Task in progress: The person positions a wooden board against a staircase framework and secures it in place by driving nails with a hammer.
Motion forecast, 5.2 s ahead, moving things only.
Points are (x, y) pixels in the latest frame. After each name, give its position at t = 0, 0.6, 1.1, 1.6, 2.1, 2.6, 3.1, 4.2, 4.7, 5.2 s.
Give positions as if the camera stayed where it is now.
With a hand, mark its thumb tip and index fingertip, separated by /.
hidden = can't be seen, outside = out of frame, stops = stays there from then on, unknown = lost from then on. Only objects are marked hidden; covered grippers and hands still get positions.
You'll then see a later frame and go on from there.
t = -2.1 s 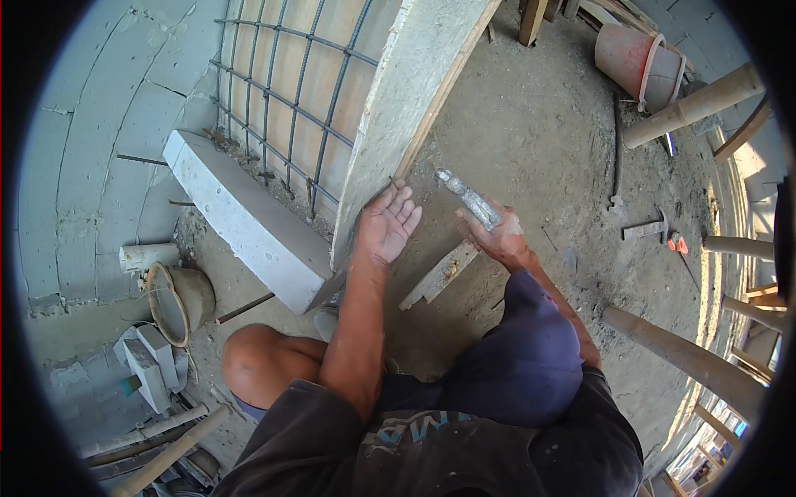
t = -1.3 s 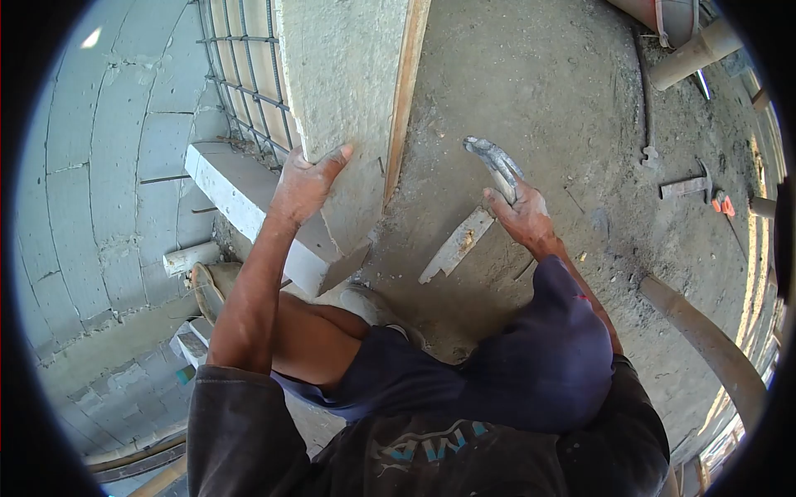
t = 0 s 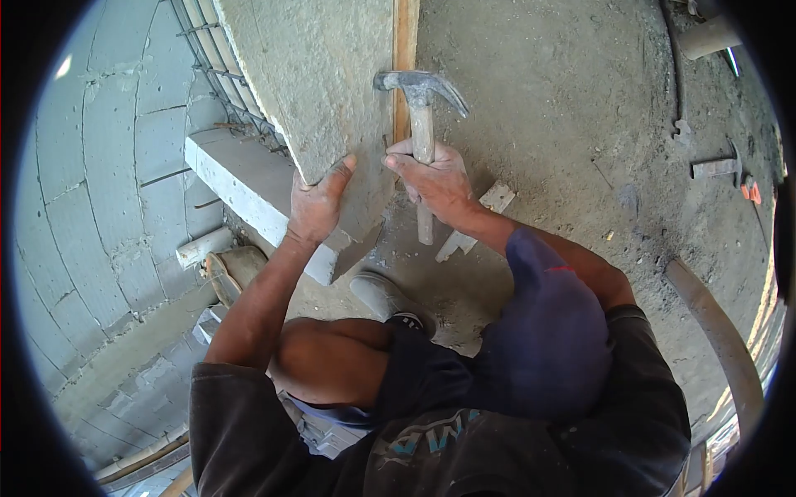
claw hammer with wooden handle: (423, 134) (457, 132) (542, 109) (546, 147) (546, 147) (546, 147) (546, 147) (546, 146) (479, 178) (475, 204)
small metal nail: hidden hidden (468, 103) (442, 124) (410, 151) (391, 144) (387, 145) (374, 139) (377, 133) hidden
left hand: (351, 162)/(348, 147) (346, 165)/(349, 155) (346, 165)/(348, 155) (346, 167)/(351, 159) (349, 169)/(353, 160) (295, 218)/(294, 189) (384, 145)/(400, 135) (365, 136)/(369, 128) (369, 132)/(371, 125) (371, 130)/(372, 125)
right hand: (390, 160)/(391, 158) (429, 148)/(436, 149) (496, 113)/(496, 93) (480, 104)/(481, 95) (407, 152)/(418, 151) (406, 150)/(415, 156) (392, 148)/(405, 151) (543, 192)/(551, 182) (467, 210)/(489, 200) (466, 213)/(481, 199)

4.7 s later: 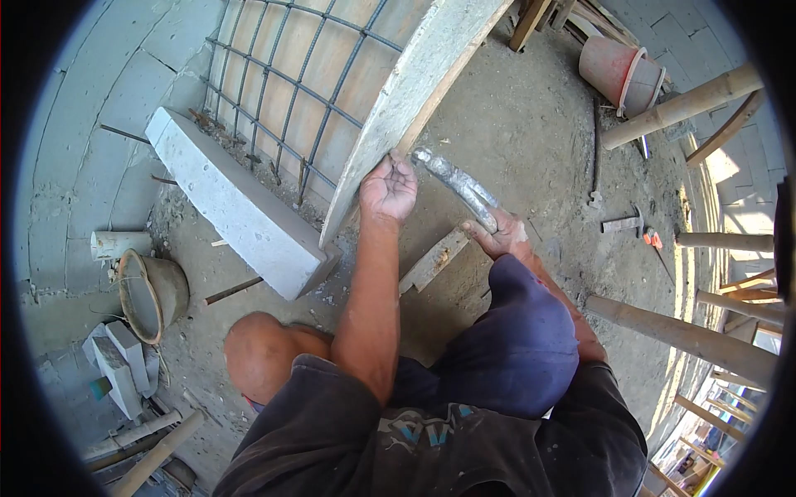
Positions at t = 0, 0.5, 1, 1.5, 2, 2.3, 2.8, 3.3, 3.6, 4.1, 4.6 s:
claw hammer with wooden handle: (475, 203) (467, 224) (457, 210) (442, 200) (465, 205) (500, 196) (483, 216) (434, 226) (431, 247) (431, 204) (429, 209)
left hand: (385, 154)/(390, 149) (382, 155)/(387, 150) (384, 156)/(392, 151) (384, 158)/(394, 152) (395, 171)/(406, 168) (375, 161)/(362, 147) (384, 177)/(377, 170) (378, 178)/(375, 178) (377, 179)/(375, 180) (375, 181)/(372, 175) (374, 179)/(370, 175)
right hand: (467, 223)/(479, 220) (463, 228)/(472, 220) (468, 228)/(480, 224) (465, 225)/(473, 219) (466, 224)/(477, 226) (493, 221)/(500, 226) (489, 235)/(498, 232) (469, 231)/(474, 220) (467, 234)/(470, 220) (467, 228)/(470, 217) (467, 237)/(470, 222)

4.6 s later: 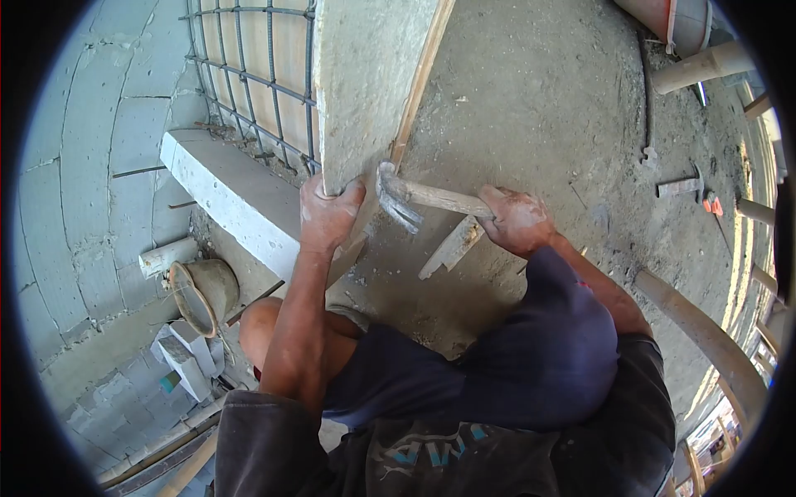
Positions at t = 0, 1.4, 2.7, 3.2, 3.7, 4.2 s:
claw hammer with wooden handle: (435, 198) (466, 194) (521, 199) stops
right hand: (483, 227)/(487, 208) (496, 216)/(503, 205) (411, 130)/(406, 153) (384, 163)/(395, 160) (411, 145)/(418, 169) (378, 155)/(390, 177)

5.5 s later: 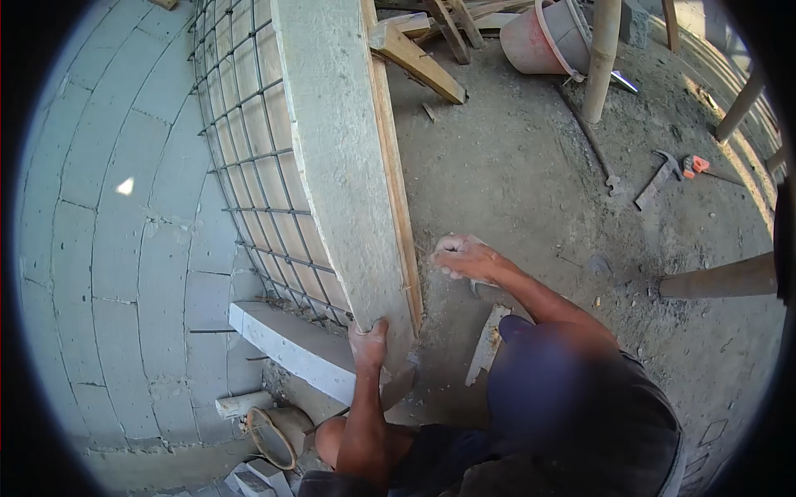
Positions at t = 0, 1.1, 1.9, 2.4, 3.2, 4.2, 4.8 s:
claw hammer with wooden handle: (488, 291) (516, 290) (519, 291) (507, 289) (497, 285) (532, 270) (669, 378)
left hand: (382, 320)/(380, 312) (371, 294)/(363, 293) (373, 354)/(372, 328) (379, 352)/(379, 332) (385, 321)/(374, 300) (335, 354)/(331, 346) unknown
right hand: (433, 257)/(441, 264) (563, 287)/(567, 299) (558, 314)/(562, 311) (537, 294)/(538, 290) (536, 306)/(538, 293) (541, 290)/(544, 280) (651, 482)/(644, 466)

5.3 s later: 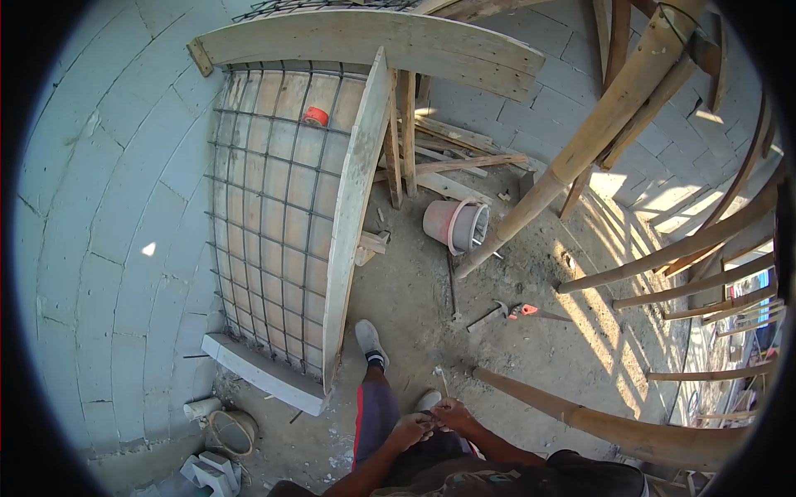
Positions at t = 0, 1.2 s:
claw hammer with wooden handle: (445, 388) (466, 184)
left hand: (433, 422)/(435, 426) (369, 62)/(370, 62)
right hand: (432, 408)/(435, 409) (455, 203)/(464, 215)

